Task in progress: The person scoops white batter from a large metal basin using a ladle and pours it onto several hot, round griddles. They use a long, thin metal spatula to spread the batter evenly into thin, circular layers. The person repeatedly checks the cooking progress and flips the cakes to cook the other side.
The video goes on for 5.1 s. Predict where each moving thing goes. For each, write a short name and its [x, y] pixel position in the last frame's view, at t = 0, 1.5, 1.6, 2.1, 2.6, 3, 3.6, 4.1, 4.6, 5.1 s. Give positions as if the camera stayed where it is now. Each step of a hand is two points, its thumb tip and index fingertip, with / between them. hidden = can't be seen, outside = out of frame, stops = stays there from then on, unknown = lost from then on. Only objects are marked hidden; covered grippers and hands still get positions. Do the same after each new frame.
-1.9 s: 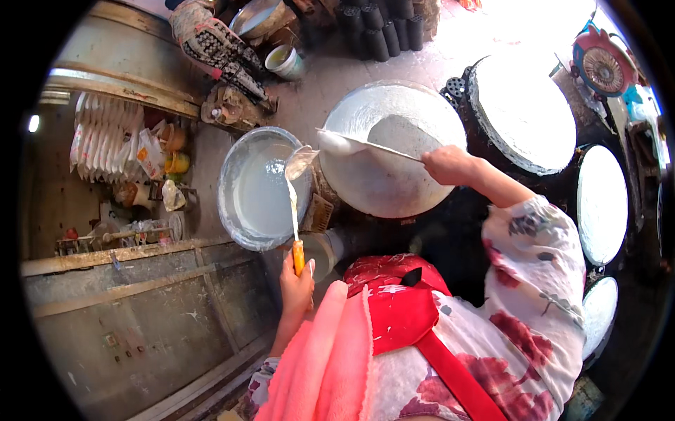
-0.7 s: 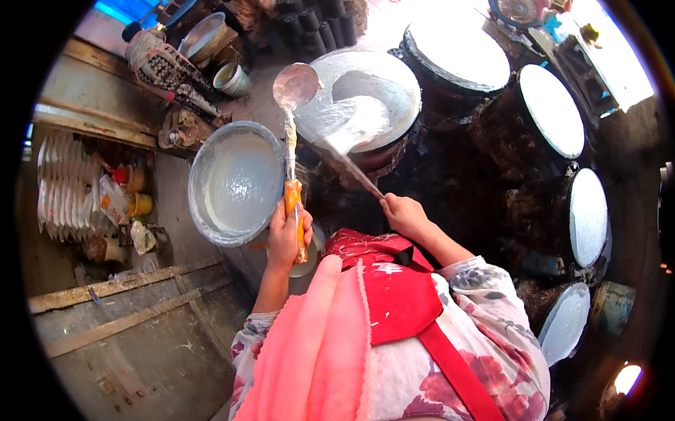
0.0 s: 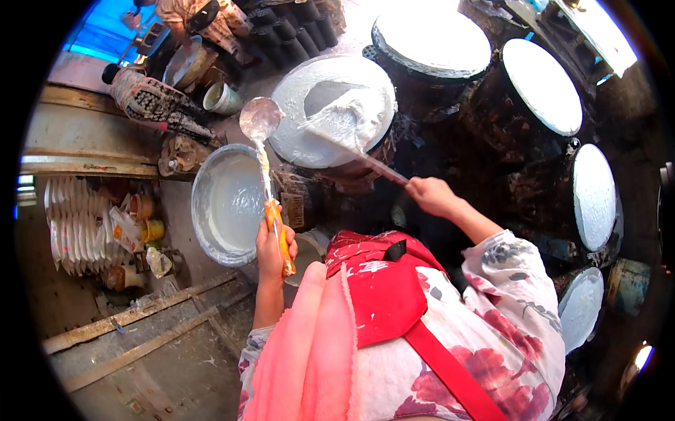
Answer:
metal ladle with orange handle: [268, 189] [280, 177] [279, 172] [283, 170] [261, 179] [234, 210] [234, 250] [262, 216] [263, 230] [171, 249]
long thin metal spatula: [364, 158] [372, 86] [351, 97] [334, 141] [283, 145] [303, 168] [346, 118] [353, 157] [347, 164] [303, 163]
left hand: [273, 217]/[281, 207] [280, 206]/[292, 200] [279, 200]/[292, 194] [290, 189]/[295, 190] [256, 199]/[272, 188] [229, 235]/[243, 222] [239, 262]/[246, 256] [267, 232]/[261, 227] [262, 242]/[267, 240] [186, 273]/[198, 263]
right hand: [409, 185]/[415, 189] [393, 114]/[393, 115] [387, 124]/[388, 124] [363, 173]/[370, 178] [326, 182]/[334, 179] [362, 172]/[366, 171] [384, 154]/[393, 156] [397, 204]/[406, 206] [388, 214]/[396, 218] [348, 208]/[356, 212]

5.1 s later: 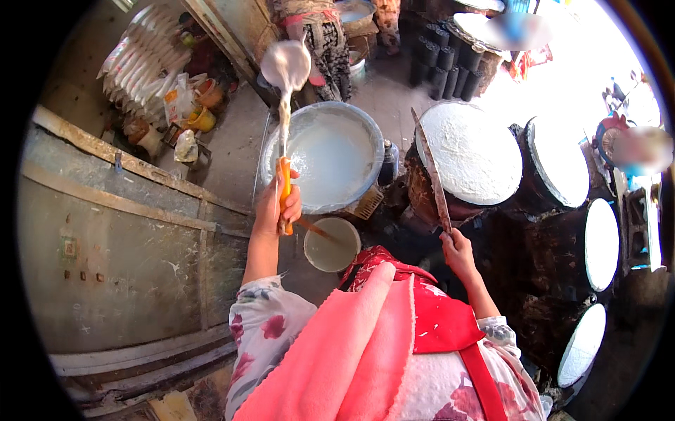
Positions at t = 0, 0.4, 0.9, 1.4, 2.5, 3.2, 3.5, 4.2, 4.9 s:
metal ladle with orange handle: [284, 142] [276, 156] [360, 133] [519, 174] [520, 186] [561, 231] [562, 258] [566, 296] [573, 169]
long thin metal spatula: [435, 176] [439, 188] [471, 214] [545, 235] [603, 149] [585, 416] hidden outside [568, 258]
thin round white pancake: [559, 161] [559, 161] [559, 161] [559, 161] [573, 154] [555, 382] outside outside outside
left hand: [277, 175]/[297, 177] [287, 180]/[291, 187] [337, 150]/[357, 155] [496, 169]/[512, 190] [510, 201]/[523, 209] [551, 213]/[550, 230] [557, 237]/[554, 253] [564, 277]/[563, 295] [565, 169]/[564, 181]
right hand: [443, 234]/[444, 241] [445, 247]/[443, 253] [459, 267]/[458, 270] [523, 271]/[523, 275] [591, 155]/[589, 158] [576, 403]/[572, 401] outside outside [544, 290]/[538, 296]

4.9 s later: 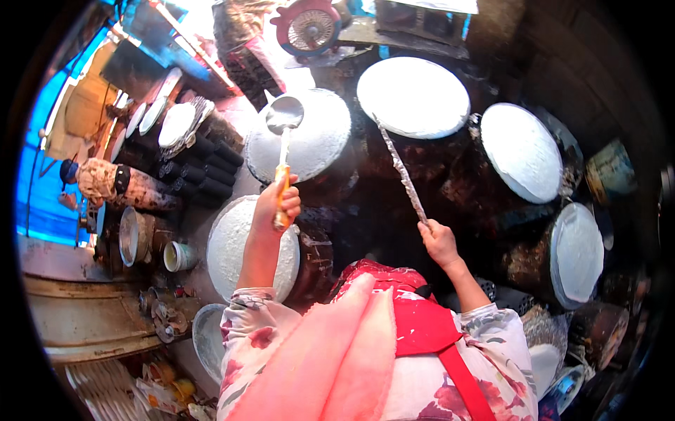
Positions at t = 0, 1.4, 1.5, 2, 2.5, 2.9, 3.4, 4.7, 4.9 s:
metal ladle with orange handle: [284, 158] [261, 144] [252, 156] [254, 172] [250, 199] [252, 213] [251, 214] [256, 202] [255, 199]
long thin metal spatula: [402, 173] [307, 123] [329, 109] [297, 125] [294, 134] [298, 131] [294, 119] [341, 162] [336, 166]
left hand: [280, 174]/[295, 177] [275, 167]/[259, 158] [269, 176]/[252, 168] [270, 193]/[253, 187] [271, 218]/[254, 213] [272, 233]/[259, 231] [273, 230]/[265, 232] [268, 225]/[270, 220] [268, 220]/[270, 215]
right hand: [421, 225]/[426, 231] [340, 142]/[343, 148] [352, 131]/[354, 136] [334, 143]/[335, 145] [336, 136]/[336, 137] [338, 129]/[339, 129] [334, 116]/[335, 117] [368, 192]/[373, 200] [367, 187]/[371, 192]

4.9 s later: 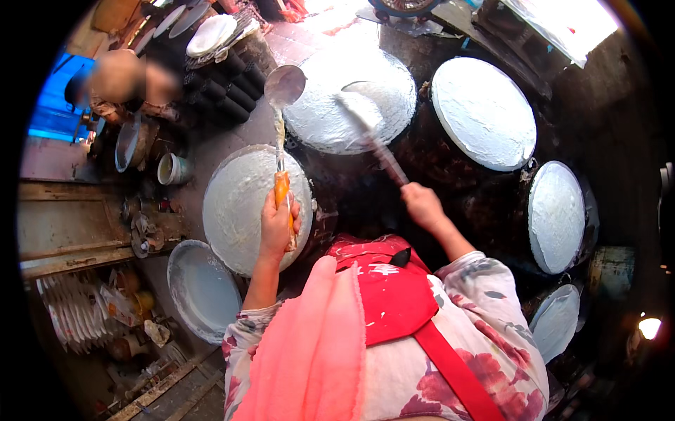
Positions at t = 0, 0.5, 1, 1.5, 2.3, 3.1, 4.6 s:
metal ladle with orange handle: [281, 163] [285, 150] [290, 162] [290, 165] [295, 157] [290, 159] [270, 149]
long thin metal spatula: [380, 149] [393, 136] [391, 67] [406, 101] [396, 105] [404, 104] [379, 96]
left hand: [289, 193]/[292, 186] [289, 175]/[295, 170] [293, 191]/[298, 186] [294, 194]/[300, 189] [294, 185]/[304, 181] [291, 185]/[298, 183] [262, 179]/[285, 167]
right hand: [405, 188]/[405, 192] [415, 169]/[418, 175] [406, 95]/[407, 102] [428, 142]/[432, 147] [417, 125]/[420, 130] [432, 129]/[436, 134] [393, 135]/[398, 139]

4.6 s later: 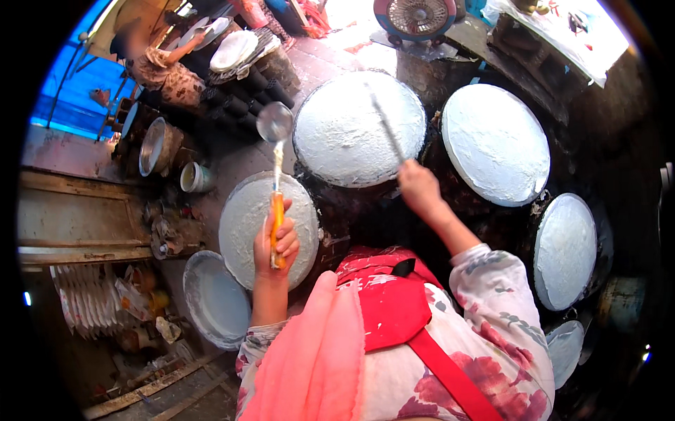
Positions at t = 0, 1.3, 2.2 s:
metal ladle with orange handle: [277, 184] [268, 211] [485, 300]
long thin metal spatula: [388, 129] [349, 224] [565, 313]
left hand: [269, 212]/[291, 201] [253, 229]/[274, 226] [456, 312]/[462, 318]
right hand: [400, 170]/[406, 173] [383, 265]/[390, 265] [540, 341]/[541, 344]

